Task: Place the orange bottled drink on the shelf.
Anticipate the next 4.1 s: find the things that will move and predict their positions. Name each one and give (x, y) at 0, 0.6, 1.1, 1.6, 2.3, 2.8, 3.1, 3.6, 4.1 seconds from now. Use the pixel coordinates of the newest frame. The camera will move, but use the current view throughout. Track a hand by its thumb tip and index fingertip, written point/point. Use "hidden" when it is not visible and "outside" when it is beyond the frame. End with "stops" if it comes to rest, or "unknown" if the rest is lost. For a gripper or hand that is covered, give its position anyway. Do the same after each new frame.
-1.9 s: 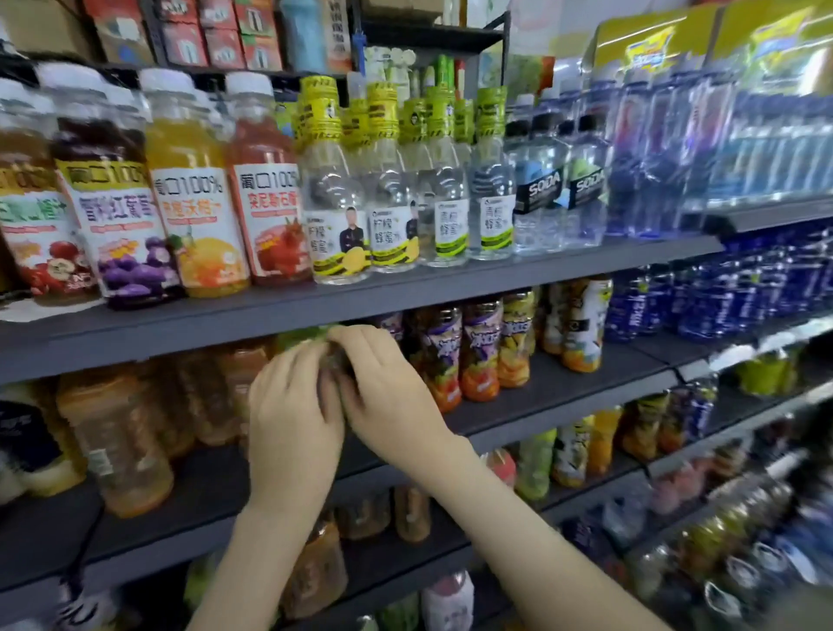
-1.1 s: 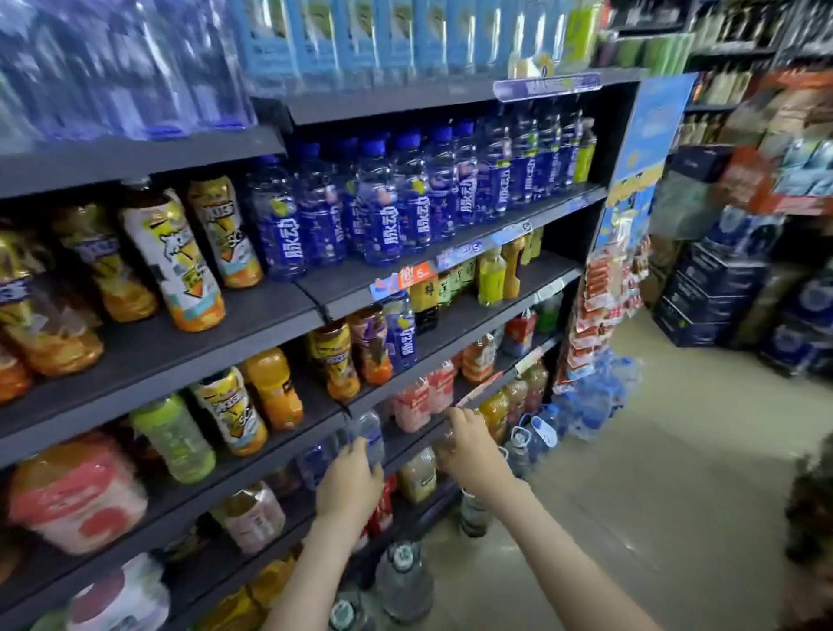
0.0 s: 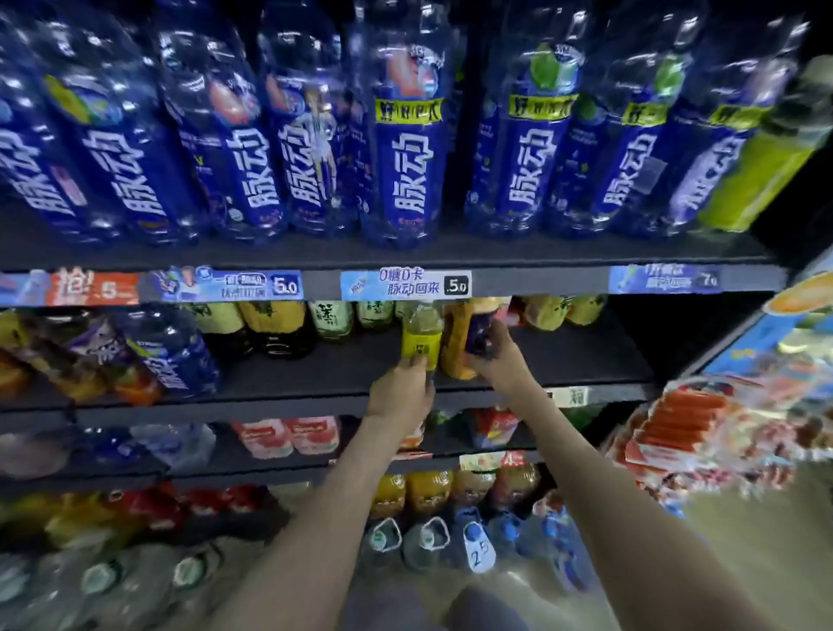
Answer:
orange milk tea bottle with navy label: (471, 336) (412, 390) outside outside hidden outside outside outside outside
left hand: (429, 374)/(421, 359) (424, 457)/(385, 408) outside outside unknown
right hand: (469, 365)/(481, 327) (384, 450)/(384, 414) outside outside unknown

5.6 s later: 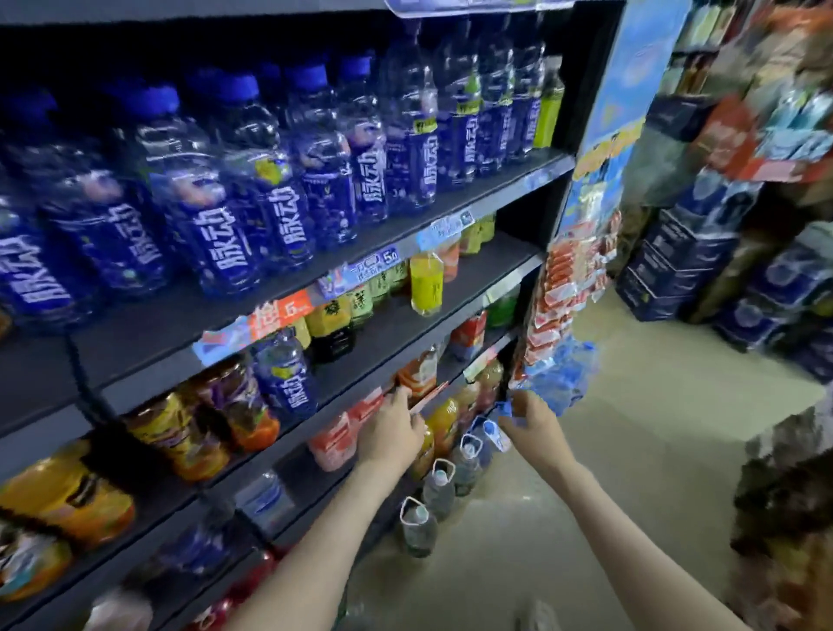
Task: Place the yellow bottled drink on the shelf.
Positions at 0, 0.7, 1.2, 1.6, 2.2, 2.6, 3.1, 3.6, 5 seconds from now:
yellow-label lemon soda bottle: (427, 280) (433, 270) (498, 255) (578, 132) outside outside outside outside outside
yellow-label lemon soda bottle: (548, 107) (548, 107) (548, 107) (548, 107) (548, 107) (548, 107) (548, 107) (548, 105) outside
left hand: (417, 410)/(412, 394) (407, 333)/(396, 324) (488, 304)/(453, 272) (556, 186)/(526, 151) outside outside outside (580, 43)/(578, 16) outside
right hand: (499, 418)/(507, 406) (416, 291)/(440, 275) (480, 280)/(488, 254) (566, 164)/(585, 129) outside outside outside (567, 82)/(571, 70) outside

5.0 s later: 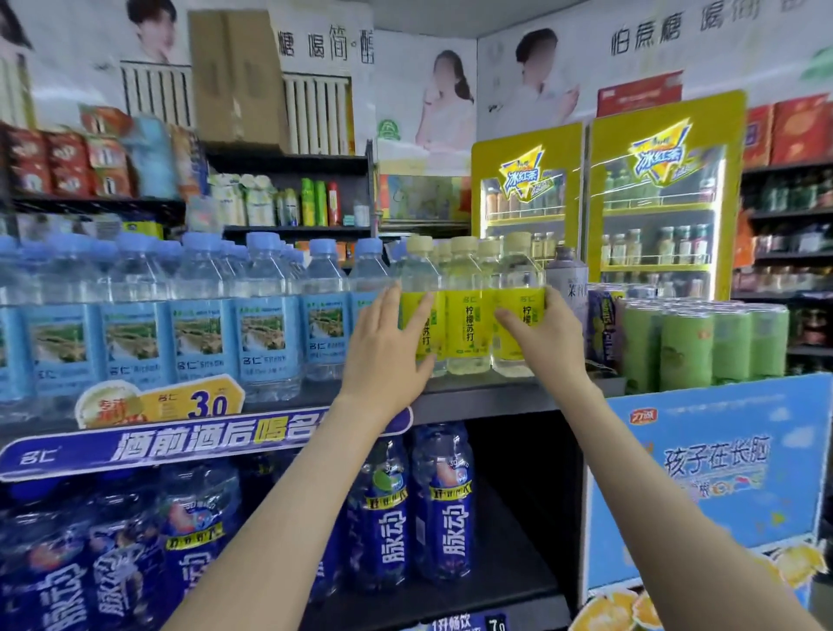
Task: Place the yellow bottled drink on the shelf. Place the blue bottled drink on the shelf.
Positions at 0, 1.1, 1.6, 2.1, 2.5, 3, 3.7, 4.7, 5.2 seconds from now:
yellow-label lemon soda bottle: (518, 308) (500, 345) hidden hidden hidden hidden hidden hidden hidden
left hand: (434, 344)/(429, 284) outside outside outside outside outside outside outside outside
right hand: (496, 307)/(530, 291) outside outside outside outside outside outside outside outside

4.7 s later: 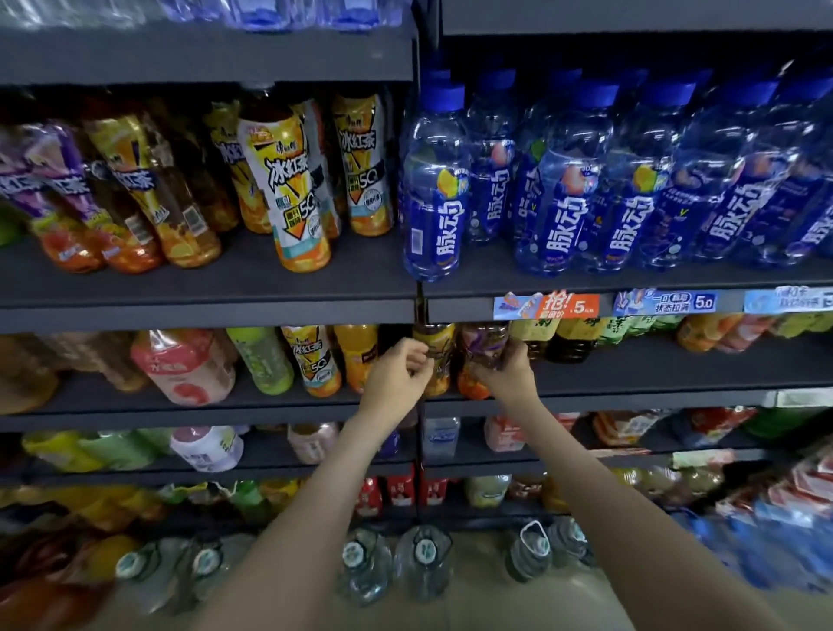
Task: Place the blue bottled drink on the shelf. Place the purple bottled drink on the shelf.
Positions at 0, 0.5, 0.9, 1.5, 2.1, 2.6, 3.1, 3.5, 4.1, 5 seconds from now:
purple-capped iced tea bottle: (480, 359) (480, 382) (405, 370) (108, 296) outside outside outside stops
yellow-capped brown iced tea bottle: (436, 356) (436, 356) (436, 356) (436, 356) (436, 356) (436, 356) (436, 356) (436, 356) (432, 356) (287, 312)
left hand: (430, 360)/(425, 350) (451, 419)/(448, 387) (425, 404)/(414, 383) (121, 346)/(107, 275) outside outside outside (119, 326)/(73, 283) (369, 397)/(359, 356) (223, 311)/(225, 278)
right hand: (466, 368)/(494, 344) (462, 413)/(491, 370) (388, 402)/(411, 346) (98, 358)/(74, 293) outside (41, 265)/(53, 220) (79, 277)/(84, 236) (207, 354)/(206, 324) (421, 365)/(458, 333) (252, 348)/(287, 309)

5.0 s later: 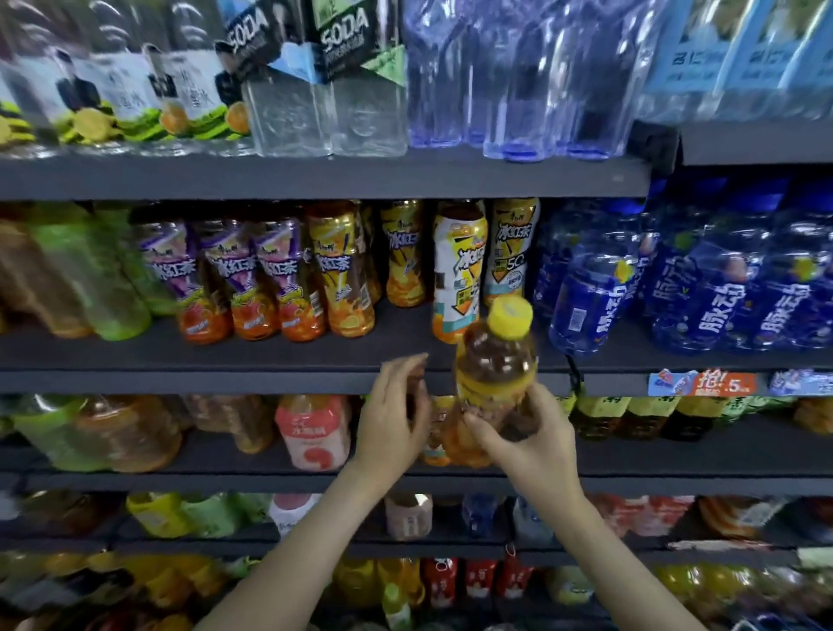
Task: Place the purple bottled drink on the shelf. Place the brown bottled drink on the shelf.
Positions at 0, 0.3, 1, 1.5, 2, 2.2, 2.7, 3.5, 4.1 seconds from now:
yellow-capped brown iced tea bottle: (489, 384) (437, 314) (399, 270) stops
white-capped iced tea bottle with yellow and white label: (438, 425) (438, 425) (438, 425) (438, 425) (441, 416) (443, 418) (449, 443) (522, 290) (520, 285)
left hand: (421, 381)/(425, 351) (324, 354)/(324, 322) (355, 333)/(345, 279) (343, 418)/(349, 394) (374, 470)/(367, 427) (368, 473)/(363, 434) (372, 462)/(369, 426) (447, 334)/(428, 268) (424, 379)/(412, 332)
right hand: (462, 418)/(487, 382) (400, 342)/(427, 316) (388, 282)/(420, 261) (421, 422)/(432, 408) (414, 427)/(451, 411) (420, 428)/(460, 412) (422, 459)/(456, 427) (493, 292)/(521, 281) (474, 346)/(502, 313)

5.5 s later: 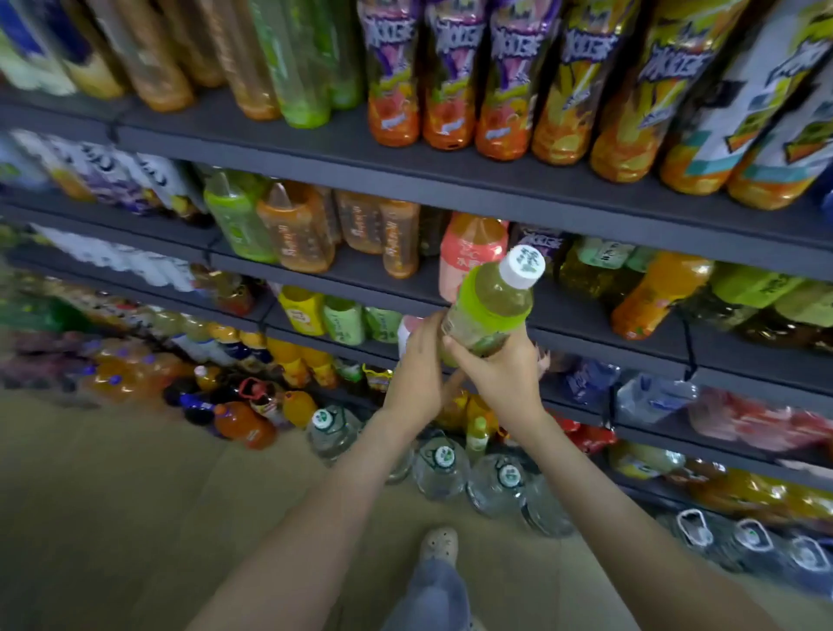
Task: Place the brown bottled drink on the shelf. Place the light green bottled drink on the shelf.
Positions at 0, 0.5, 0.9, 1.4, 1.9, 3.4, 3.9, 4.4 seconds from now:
light green tea bottle: (491, 304) (197, 188) outside outside outside (289, 38) (318, 34) (290, 24)
left hand: (469, 359)/(452, 308) (167, 249)/(128, 183) outside outside outside (249, 92)/(206, 10) (234, 107)/(196, 17) (234, 193)/(241, 163)
right hand: (449, 341)/(478, 310) (129, 242)/(166, 208) outside outside outside (292, 80)/(324, 79) (308, 79)/(361, 64) (261, 162)/(288, 131)

